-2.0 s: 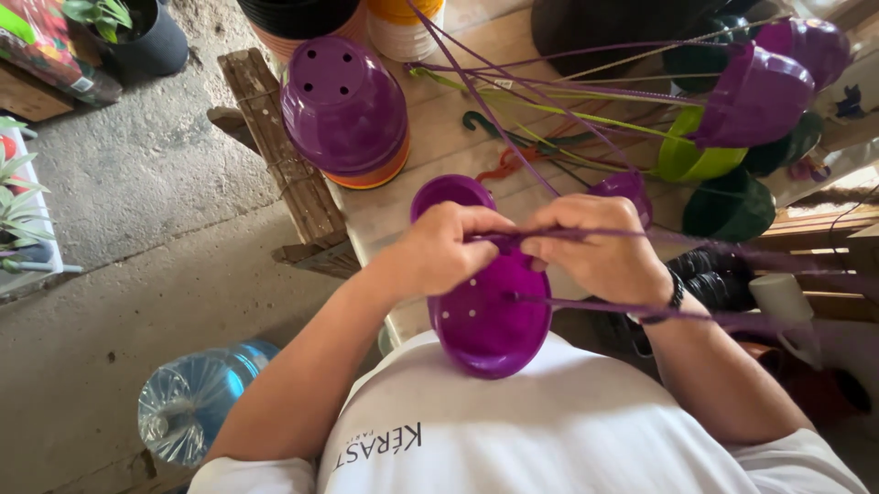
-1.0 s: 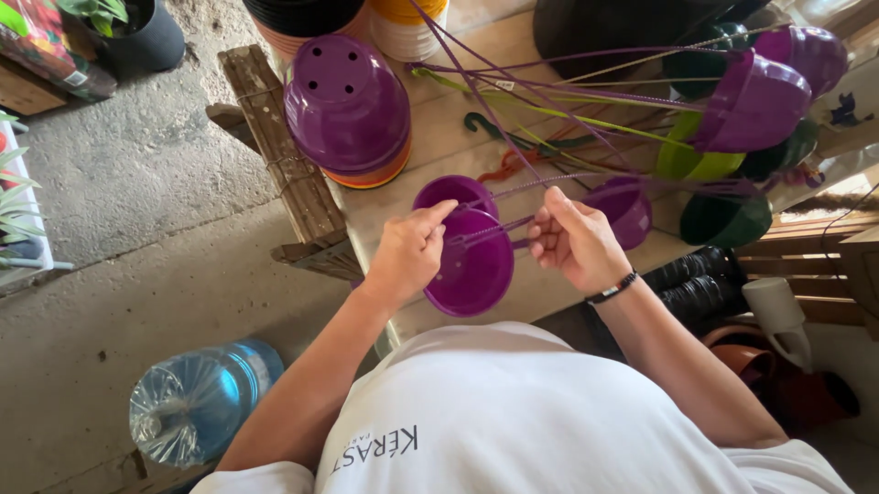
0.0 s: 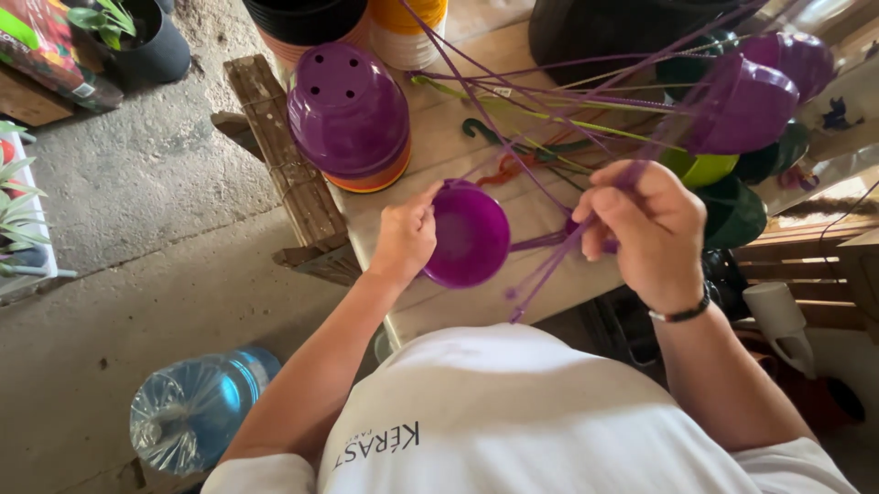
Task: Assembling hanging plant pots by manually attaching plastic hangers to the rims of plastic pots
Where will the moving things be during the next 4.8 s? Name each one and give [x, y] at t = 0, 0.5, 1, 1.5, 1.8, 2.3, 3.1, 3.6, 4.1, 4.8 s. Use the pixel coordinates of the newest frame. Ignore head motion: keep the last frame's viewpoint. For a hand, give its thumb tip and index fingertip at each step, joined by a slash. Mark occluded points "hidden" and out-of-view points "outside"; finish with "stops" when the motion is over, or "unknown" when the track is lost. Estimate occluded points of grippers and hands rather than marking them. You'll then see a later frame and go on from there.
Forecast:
purple plastic pot: [464, 237] [461, 237] [446, 211] [446, 211] [446, 211] [472, 214] [444, 226] [444, 226] [449, 234] [453, 232]
purple three-strand plastic hanger: [639, 165] [625, 136] [642, 59] [476, 71] [478, 100] [520, 96] [460, 66] [499, 77] [588, 81] [592, 98]
left hand: [427, 208]/[442, 182] [435, 209]/[435, 183] [507, 270]/[509, 260] [492, 248]/[492, 237] [491, 246]/[490, 230] [478, 239]/[484, 229] [415, 230]/[424, 224] [418, 232]/[424, 228] [429, 231]/[434, 225] [437, 231]/[442, 223]
right hand: [599, 191]/[594, 183] [533, 204]/[528, 207] [510, 209]/[509, 213] [504, 265]/[497, 240] [488, 283]/[484, 271] [500, 265]/[500, 253] [519, 226]/[529, 225] [491, 219]/[495, 220] [485, 220]/[490, 221] [494, 215]/[496, 213]

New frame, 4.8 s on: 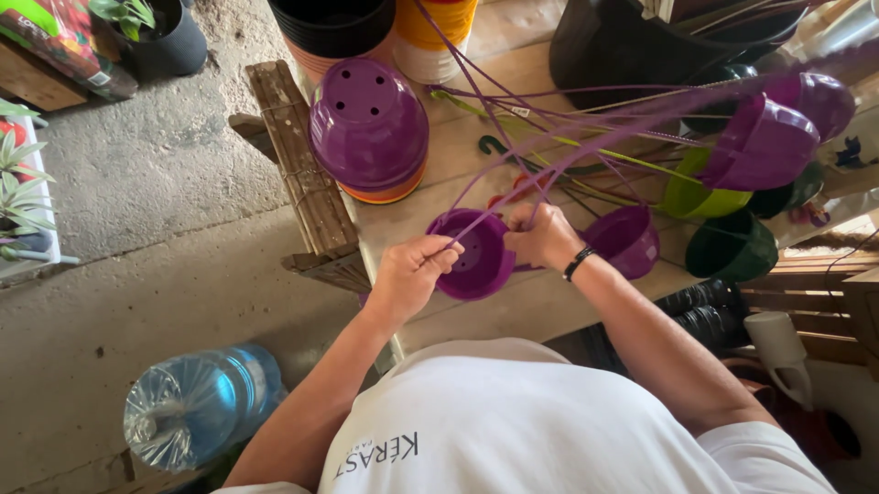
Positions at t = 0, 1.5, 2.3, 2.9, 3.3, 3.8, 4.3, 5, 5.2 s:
purple plastic pot: [470, 254] [480, 335] [469, 349] [464, 350] [464, 350] [461, 351] [461, 351] [457, 358] [457, 359]
purple three-strand plastic hanger: [618, 130] [724, 406] [668, 442] [653, 439] [653, 432] [657, 438] [657, 439] [641, 456] [640, 457]
left hand: [456, 253]/[461, 246] [489, 278]/[506, 255] [490, 290]/[508, 274] [489, 294]/[511, 278] [487, 293]/[511, 278] [487, 298]/[507, 281] [488, 300]/[508, 286] [491, 307]/[513, 284] [493, 307]/[511, 284]
right hand: [510, 236]/[512, 235] [528, 265]/[528, 255] [533, 277]/[539, 277] [533, 275]/[549, 274] [536, 278]/[550, 280] [537, 289]/[547, 299] [536, 295]/[546, 302] [522, 309]/[535, 307] [521, 311]/[535, 306]

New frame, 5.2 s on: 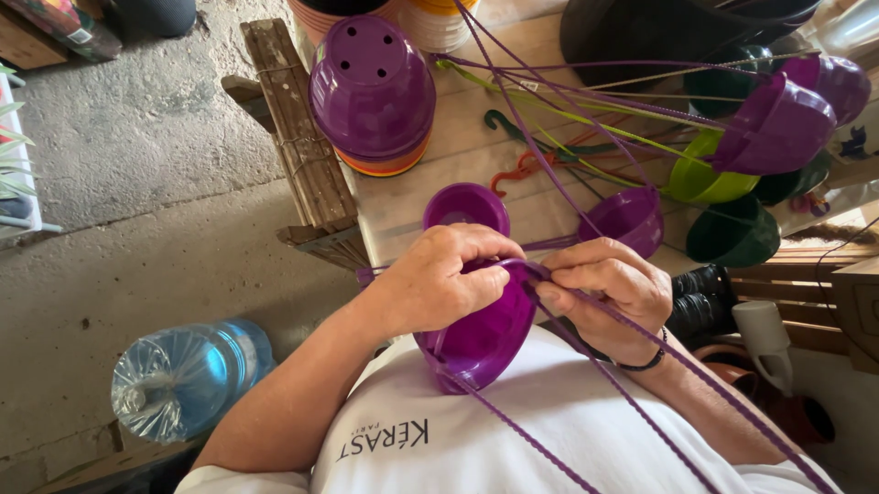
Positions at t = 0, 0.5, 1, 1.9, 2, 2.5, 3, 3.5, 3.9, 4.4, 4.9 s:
purple plastic pot: [478, 327] [478, 323] [479, 321] [481, 329] [481, 330] [477, 339] [474, 343] [480, 329] [471, 282] [465, 236] [481, 241]
purple three-strand plastic hanger: [659, 432] [662, 425] [659, 417] [669, 412] [676, 413] [707, 396] [702, 410] [700, 399] [608, 131] [349, 11] [363, 12]
left hand: [508, 279]/[525, 256] [507, 277]/[524, 254] [509, 276]/[524, 255] [502, 279]/[517, 272] [505, 280]/[517, 275] [500, 287]/[502, 290] [494, 287]/[496, 297] [498, 271]/[510, 259] [450, 246]/[483, 208] [417, 219]/[444, 173] [435, 228]/[463, 187]
right hand: [537, 283]/[552, 278] [534, 280]/[554, 274] [530, 275]/[553, 272] [524, 278]/[542, 270] [519, 276]/[540, 269] [516, 283]/[533, 274] [514, 290]/[530, 281] [519, 270]/[537, 265] [556, 238]/[557, 222] [539, 255]/[534, 248] [523, 226]/[528, 196]

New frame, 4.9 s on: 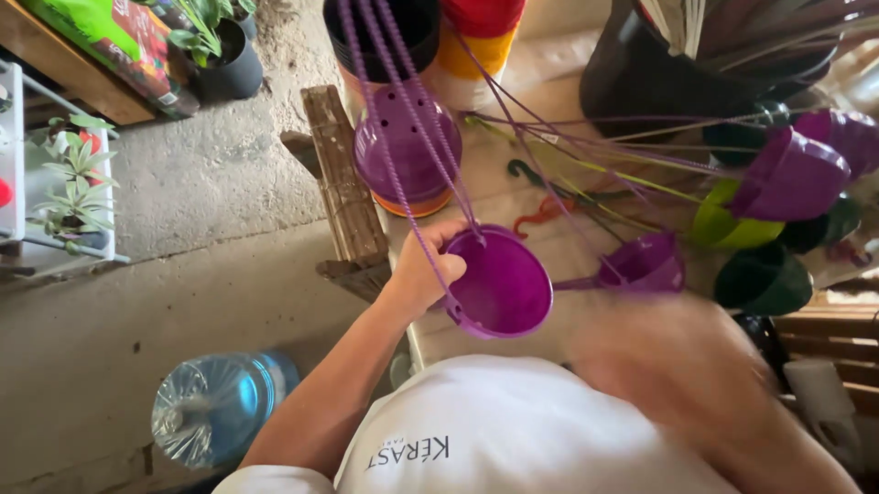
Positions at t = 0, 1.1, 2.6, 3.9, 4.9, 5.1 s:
purple plastic pot: [497, 284] [481, 270] [514, 347] [516, 348] [516, 358] [516, 358]
purple three-strand plastic hanger: [401, 96] [647, 149] [681, 474] [676, 467] stops
left hand: [456, 271]/[481, 236] [443, 269]/[455, 209] [506, 311]/[533, 276] [504, 314]/[537, 277] [506, 321]/[539, 294] [508, 322]/[538, 294]
right hand: [528, 269]/[532, 243] [527, 264]/[534, 267] [561, 294]/[570, 292] [555, 296]/[562, 300] [544, 301]/[545, 312] [549, 304]/[544, 315]

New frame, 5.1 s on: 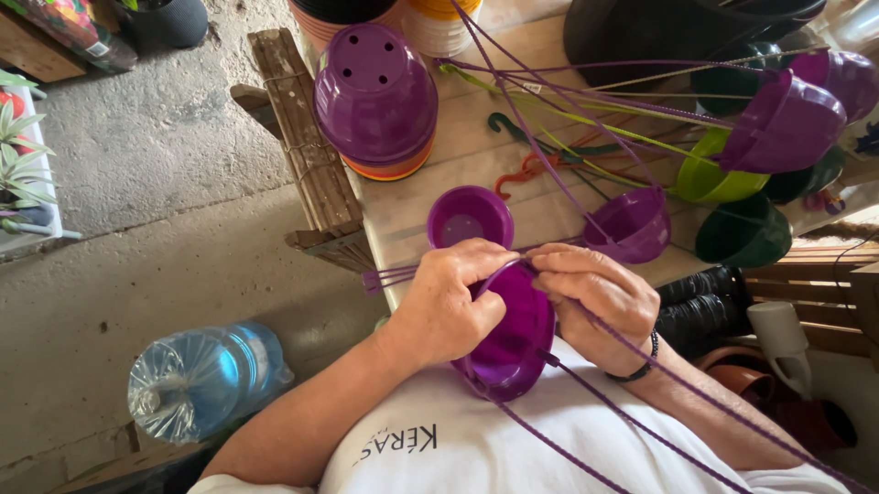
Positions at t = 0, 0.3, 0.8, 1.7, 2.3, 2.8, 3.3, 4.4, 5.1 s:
purple plastic pot: [505, 331] [505, 335] [507, 342] [509, 338] [494, 282] [609, 235] [695, 161] stops
purple three-strand plastic hanger: [680, 446] [680, 446] [700, 432] [704, 433] [597, 87] [584, 18] [574, 69] [570, 76] [570, 76]
purple three-strand plastic hanger: [522, 250] [522, 250] [522, 250] [522, 250] [522, 250] [522, 250] [522, 250] [512, 269] [505, 276]
left hand: [495, 292]/[528, 260] [496, 295]/[528, 264] [500, 301]/[524, 278] [506, 296]/[533, 274] [463, 240]/[483, 223] [466, 223]/[476, 221] [414, 227]/[419, 216] [406, 283]/[409, 268] [392, 294]/[406, 280]
right hand: [541, 273]/[536, 285] [543, 266]/[542, 269] [526, 274]/[539, 273] [526, 275]/[538, 271] [566, 274]/[544, 255] [638, 269]/[654, 256] [682, 192]/[695, 173] [537, 274]/[535, 265] [523, 300]/[530, 301]

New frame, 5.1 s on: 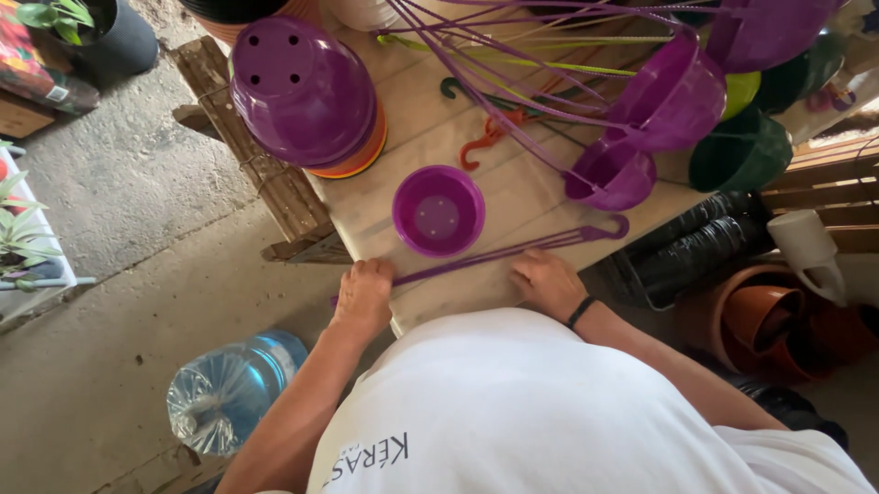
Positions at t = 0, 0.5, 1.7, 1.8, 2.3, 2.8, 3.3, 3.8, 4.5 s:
purple three-strand plastic hanger: [488, 255] [478, 276] [613, 213] [609, 210] [589, 203] [583, 199] [561, 243] [561, 355] [553, 368]
left hand: [375, 296]/[387, 279] [361, 281]/[390, 266] [426, 270]/[432, 258] [439, 273]/[446, 263] [470, 257]/[475, 247] [461, 249]/[459, 239] [468, 246]/[475, 243] [504, 300]/[528, 315] [497, 321]/[525, 337]
right hand: [510, 276]/[517, 276] [512, 304]/[502, 304] [538, 236]/[527, 230] [532, 238]/[523, 231] [509, 249]/[509, 241] [503, 254]/[502, 238] [487, 259]/[475, 235] [444, 263]/[432, 247] [442, 228]/[435, 210]

